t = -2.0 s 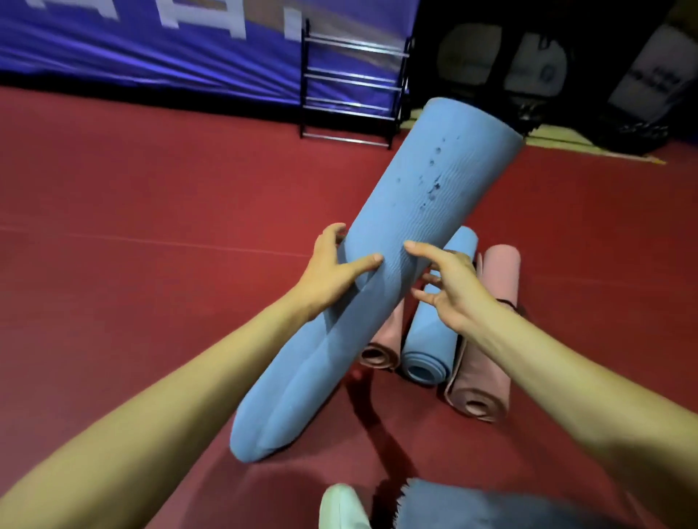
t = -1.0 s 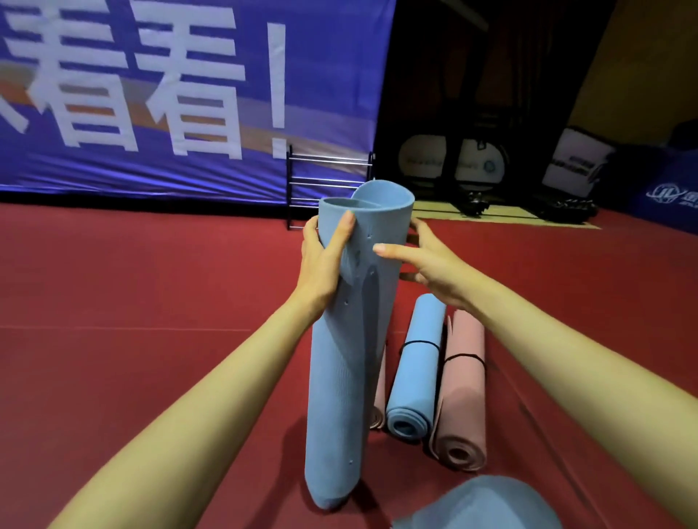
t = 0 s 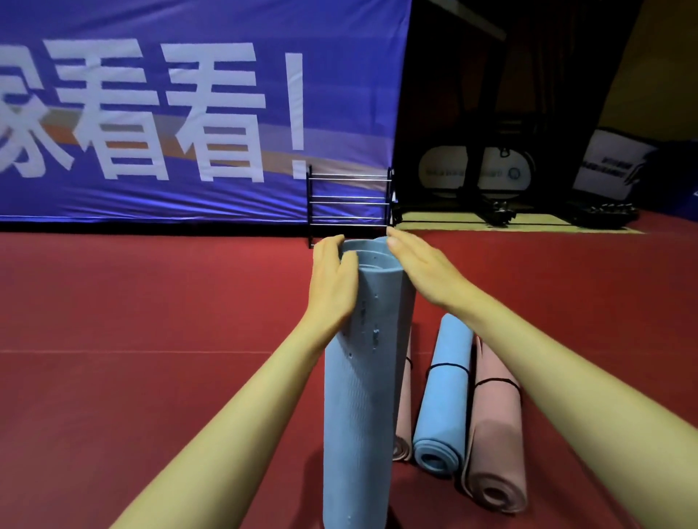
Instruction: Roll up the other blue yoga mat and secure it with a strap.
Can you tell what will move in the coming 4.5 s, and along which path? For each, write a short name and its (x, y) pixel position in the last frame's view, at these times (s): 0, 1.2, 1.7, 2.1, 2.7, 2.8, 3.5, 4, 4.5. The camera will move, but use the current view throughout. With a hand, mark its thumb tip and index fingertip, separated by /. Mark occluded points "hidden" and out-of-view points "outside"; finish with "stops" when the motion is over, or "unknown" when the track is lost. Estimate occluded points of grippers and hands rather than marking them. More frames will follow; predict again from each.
light blue yoga mat with scuffs: (363, 387) (352, 440) (412, 469) (380, 470) (356, 507) (343, 510) outside outside outside
left hand: (347, 253)/(348, 238) (335, 310)/(334, 321) (301, 396)/(305, 392) (286, 451)/(276, 446) (233, 528)/(241, 479) outside/(224, 489) outside outside outside
right hand: (390, 240)/(386, 226) (364, 367)/(381, 299) (315, 417)/(333, 332) (285, 491)/(300, 400) outside/(254, 466) outside/(239, 478) outside/(146, 525) outside outside

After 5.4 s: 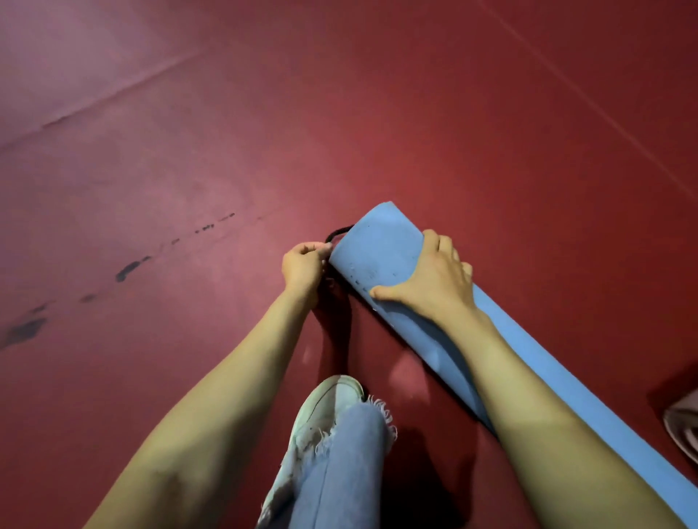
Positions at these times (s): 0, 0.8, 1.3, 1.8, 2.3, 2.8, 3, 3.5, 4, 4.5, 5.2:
light blue yoga mat with scuffs: (513, 349) (524, 376) (522, 382) (534, 360) (541, 359) (566, 382) (572, 378) (574, 362) (538, 376) (547, 359) (499, 344)
black elastic strap: (333, 240) (383, 216) (403, 228) (423, 241) (427, 258) (476, 287) (482, 298) (536, 285) (513, 313) (545, 326) (510, 312)
left hand: (332, 255)/(332, 253) (387, 214)/(384, 222) (434, 228)/(453, 228) (397, 264)/(390, 264) (391, 258)/(389, 241) (434, 263)/(418, 236) (442, 267)/(427, 225) (478, 218)/(485, 207) (445, 318)/(420, 282) (499, 281)/(490, 269) (387, 294)/(440, 245)
right hand: (370, 291)/(420, 239) (369, 299)/(424, 243) (364, 296)/(417, 244) (392, 273)/(424, 218) (413, 224)/(432, 230) (506, 261)/(510, 267) (502, 269)/(510, 265) (503, 309)/(519, 307) (560, 260)/(550, 262) (555, 306)/(566, 296) (496, 269)/(505, 266)

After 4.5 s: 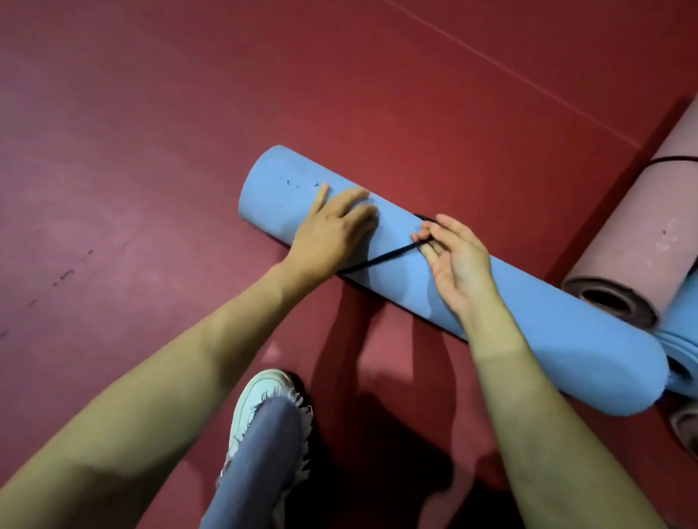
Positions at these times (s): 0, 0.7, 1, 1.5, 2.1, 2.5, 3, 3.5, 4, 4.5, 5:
light blue yoga mat with scuffs: (436, 281) (395, 283) (381, 277) (394, 241) (382, 277) (390, 239) (385, 243) (384, 257) (389, 241) (438, 260) (464, 263)
black elastic strap: (393, 254) (331, 255) (319, 237) (372, 232) (394, 270) (396, 233) (394, 242) (379, 262) (389, 243) (444, 246) (463, 253)
left hand: (371, 225)/(365, 216) (275, 275)/(310, 209) (297, 243)/(302, 192) (317, 166)/(320, 164) (324, 255)/(284, 237) (361, 193)/(330, 169) (355, 202)/(337, 187) (337, 251)/(285, 239) (348, 231)/(336, 240) (436, 238)/(417, 227) (476, 213)/(436, 229)
right hand: (425, 230)/(432, 217) (361, 214)/(369, 208) (343, 192)/(355, 186) (381, 268)/(387, 267) (435, 190)/(422, 200) (373, 249)/(373, 256) (388, 264)/(381, 260) (370, 233)/(384, 204) (387, 266)/(413, 196) (457, 219)/(465, 235) (485, 231)/(492, 230)

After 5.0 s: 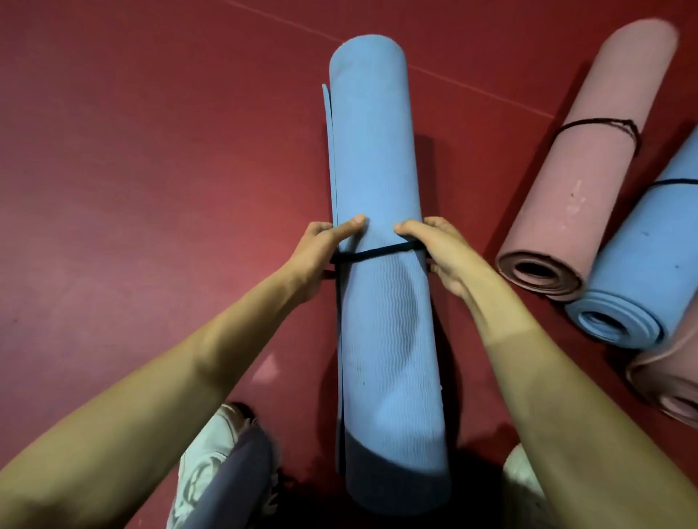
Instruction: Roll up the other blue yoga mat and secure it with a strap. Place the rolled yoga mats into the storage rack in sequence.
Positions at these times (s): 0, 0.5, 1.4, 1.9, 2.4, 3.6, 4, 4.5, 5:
light blue yoga mat with scuffs: (382, 262) (646, 174) hidden hidden hidden hidden hidden hidden hidden
black elastic strap: (380, 252) (573, 299) hidden outside hidden hidden hidden hidden hidden
left hand: (371, 212)/(355, 233) outside/(612, 111) unknown
right hand: (394, 227)/(405, 224) (678, 151)/outside unknown

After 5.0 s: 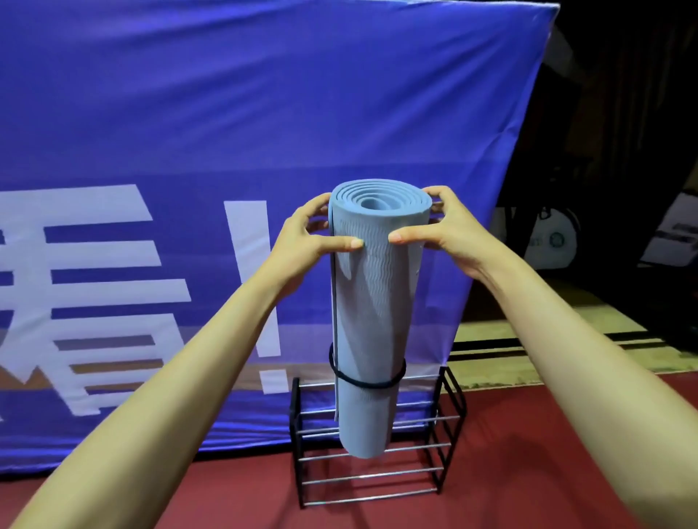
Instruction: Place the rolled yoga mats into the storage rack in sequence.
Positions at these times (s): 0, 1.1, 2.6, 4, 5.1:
light blue yoga mat with scuffs: (373, 322) (349, 344) (318, 424) (307, 391) (307, 391)
black elastic strap: (369, 384) (344, 346) (316, 418) hidden (328, 446)
left hand: (364, 243)/(346, 196) (332, 269)/(319, 242) (303, 378)/(290, 354) (333, 458)/(336, 428) unknown
right hand: (388, 238)/(411, 198) (346, 266)/(362, 240) (318, 381)/(323, 348) (405, 441)/(397, 405) unknown

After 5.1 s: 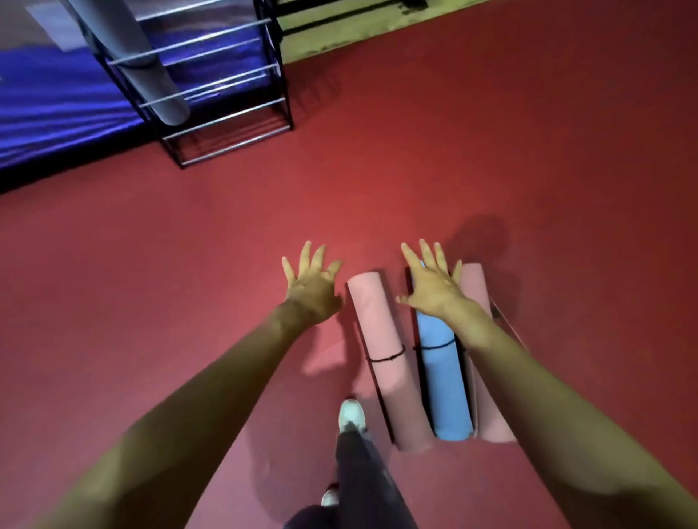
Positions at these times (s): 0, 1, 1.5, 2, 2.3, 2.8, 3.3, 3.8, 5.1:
rolled pink yoga mat: (388, 360) (388, 360) (390, 361) (408, 362) (421, 345) (403, 306) (385, 261) (369, 233) outside
left hand: (340, 297)/(337, 258) (396, 405)/(380, 379) (407, 407)/(390, 396) (395, 383)/(394, 383) (402, 358)/(401, 344) (393, 305)/(370, 285) (387, 264)/(352, 231) (361, 233)/(329, 207) outside
right hand: (397, 297)/(405, 241) (409, 401)/(414, 373) (403, 394)/(412, 377) (429, 371)/(425, 362) (456, 340)/(438, 325) (426, 327)/(417, 267) (406, 266)/(405, 222) (384, 230)/(394, 187) outside

